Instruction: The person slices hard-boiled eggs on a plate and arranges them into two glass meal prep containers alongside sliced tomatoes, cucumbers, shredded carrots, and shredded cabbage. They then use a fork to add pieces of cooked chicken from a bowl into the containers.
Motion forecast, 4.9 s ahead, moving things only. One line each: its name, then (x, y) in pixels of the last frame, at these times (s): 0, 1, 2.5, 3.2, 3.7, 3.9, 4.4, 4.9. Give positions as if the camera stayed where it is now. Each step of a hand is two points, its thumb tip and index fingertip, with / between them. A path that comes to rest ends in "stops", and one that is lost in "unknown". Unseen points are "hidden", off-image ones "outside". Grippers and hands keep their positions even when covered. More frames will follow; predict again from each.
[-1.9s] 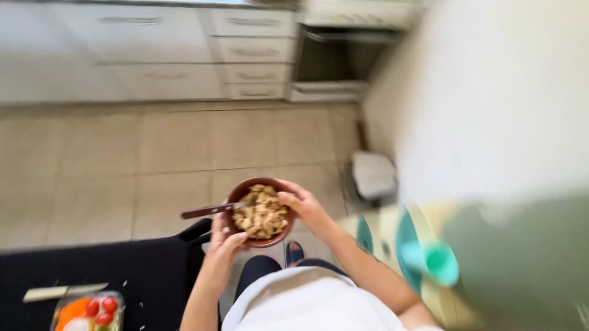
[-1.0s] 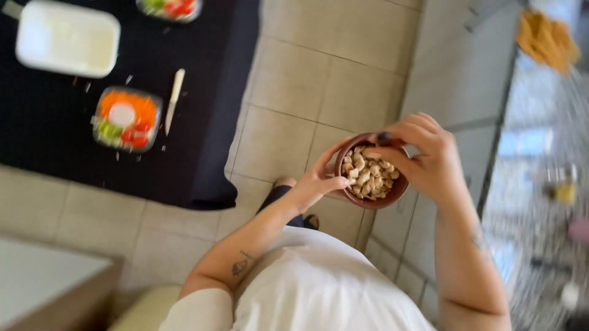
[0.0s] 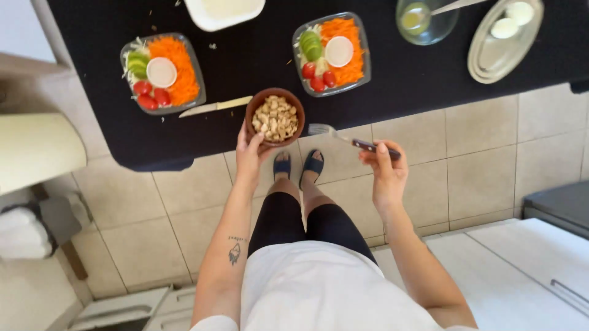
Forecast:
brown bowl of chicken: (275, 118) (256, 98) (256, 98) (256, 98) (256, 98) hidden hidden hidden
wooden-handled fork: (352, 142) (296, 101) (296, 101) (296, 101) hidden hidden hidden hidden
cream-handled knife: (216, 107) (217, 108) (507, 170) (564, 59) (555, 24) (549, 24) (536, 30) (533, 32)
hard-boiled egg half: (503, 30) (503, 30) (503, 30) (503, 30) (503, 30) (503, 30) (510, 32) (516, 30)
left hand: (262, 131)/(249, 118) (211, 117)/(201, 111) (272, 226)/(248, 223) (383, 118)/(380, 126) (539, 20)/outside (526, 30)/outside (523, 38)/outside (519, 37)/outside
right hand: (382, 145)/(378, 143) (302, 145)/(309, 134) (530, 188)/(508, 193) outside outside outside/(588, 12) (585, 20)/(568, 21) (584, 20)/(571, 19)

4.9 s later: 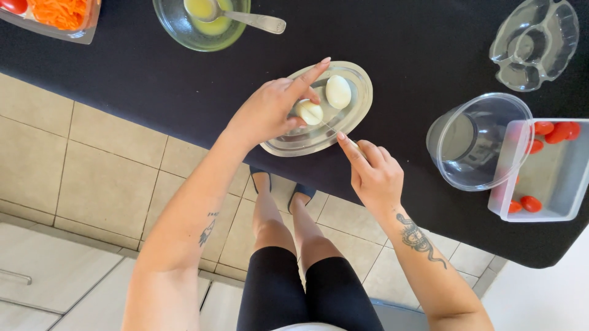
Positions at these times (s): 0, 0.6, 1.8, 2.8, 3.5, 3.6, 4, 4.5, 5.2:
cream-handled knife: (335, 132) (330, 128) (328, 129) (386, 130) (394, 146) (383, 147) (357, 120) (354, 117) (352, 116)
hard-boiled egg half: (308, 115) (308, 115) (304, 120) (320, 133) stops
left hand: (299, 123)/(325, 62) (299, 123)/(326, 63) (308, 139)/(320, 75) (340, 114)/(365, 40) (326, 113)/(357, 53) (321, 108)/(362, 52) (332, 111)/(369, 55) (327, 109)/(368, 57) (326, 108)/(367, 57)
right hand: (365, 150)/(342, 135) (361, 149)/(337, 130) (355, 150)/(334, 134) (397, 153)/(397, 130) (407, 180)/(403, 159) (398, 172)/(394, 154) (381, 148)/(366, 126) (378, 147)/(361, 122) (375, 146)/(357, 119)

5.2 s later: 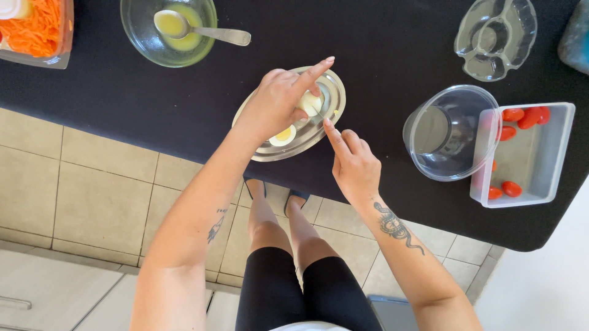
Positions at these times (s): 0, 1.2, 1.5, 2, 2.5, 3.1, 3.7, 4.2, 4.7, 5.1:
cream-handled knife: (323, 118) (325, 119) (328, 124) (341, 142) (335, 138) (356, 125) (359, 113) stops
hard-boiled egg half: (283, 135) (283, 135) (283, 135) (283, 135) (283, 135) (283, 135) (271, 140) (257, 140) (53, 101) outside
hard-boiled egg half: hidden hidden hidden (277, 104) (277, 104) (277, 104) (277, 104) (277, 103) (177, 113) (30, 19)
left hand: (299, 113)/(329, 61) (306, 134)/(327, 75) (302, 137)/(323, 74) (322, 152)/(300, 97) (311, 145)/(326, 137) (299, 168)/(296, 160) (287, 141)/(257, 116) (270, 148)/(253, 108) (96, 115)/(12, 59) outside
right hand: (349, 145)/(328, 121) (346, 145)/(329, 125) (342, 148)/(331, 127) (351, 165)/(346, 144) (354, 168)/(340, 151) (358, 146)/(363, 127) (279, 123)/(289, 99) (266, 118)/(275, 94) (161, 129)/(153, 98) outside

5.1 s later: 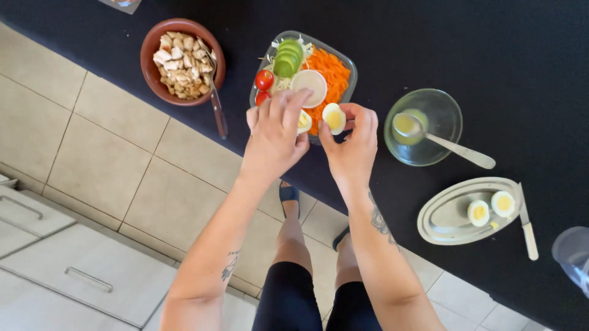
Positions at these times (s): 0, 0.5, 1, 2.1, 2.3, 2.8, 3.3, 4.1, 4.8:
hard-boiled egg half: (479, 212) (479, 212) (479, 212) hidden hidden (251, 224) (84, 27) outside outside
hard-boiled egg half: (502, 203) (502, 203) (502, 203) (503, 206) (498, 207) (377, 238) (123, 17) outside outside
left hand: (301, 137)/(308, 89) (301, 131)/(304, 120) (303, 128)/(302, 115) (492, 230)/(506, 202) (496, 237)/(500, 212) (264, 252)/(219, 223) (77, 28)/outside outside (60, 95)/(95, 81)
right hand: (322, 124)/(343, 109) (319, 127)/(337, 102) (314, 126)/(338, 101) (500, 219)/(527, 200) (497, 219)/(514, 205) (373, 266)/(376, 241) (78, 17)/outside outside (14, 72)/outside

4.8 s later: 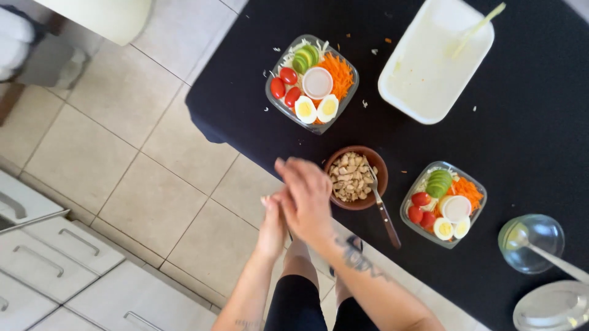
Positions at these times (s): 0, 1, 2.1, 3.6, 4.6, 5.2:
brown bowl of chicken: (355, 177) (355, 177) (355, 177) (458, 137) (508, 140) (508, 140)
wooden-handled fork: (380, 202) (380, 202) (410, 200) (518, 252) (508, 224) (460, 191)
left hand: (273, 198)/(285, 181) outside (370, 186)/(369, 164) (448, 160)/(451, 121) (447, 196)/(453, 195) (461, 208)/(467, 204)
right hand: (273, 192)/(277, 163) outside (433, 224)/(442, 213) (541, 270)/(530, 268) (516, 225)/(520, 237) (478, 214)/(495, 221)

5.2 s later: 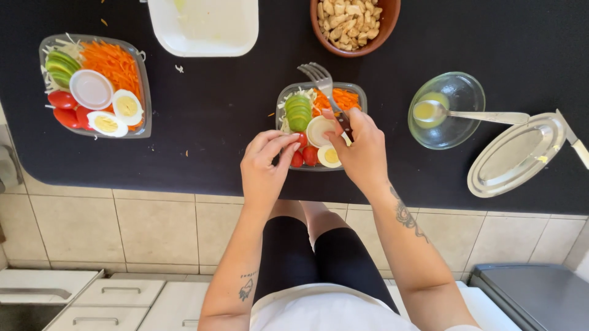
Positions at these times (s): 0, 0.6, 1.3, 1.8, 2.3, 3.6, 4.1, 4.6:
wooden-handled fork: (332, 103) (347, 96) (442, 93) (448, 93) (447, 94) (437, 45) (440, 52) (434, 55)
handful of chicken pieces: hidden hidden hidden (369, 13) (367, 18) (358, 96) stops
left hand: (298, 143)/(298, 137) (308, 133)/(282, 107) (356, 37)/(377, 6) (358, 27)/(370, 22) (354, 30)/(376, 18) (343, 63)/(349, 42) (347, 26)/(354, 15) (345, 36)/(355, 26)
right hand: (329, 134)/(344, 134) (340, 123)/(353, 127) (408, 115)/(423, 127) (414, 116)/(429, 128) (411, 115)/(428, 127) (403, 77)/(416, 86) (406, 79)/(421, 92) (402, 83)/(418, 94)

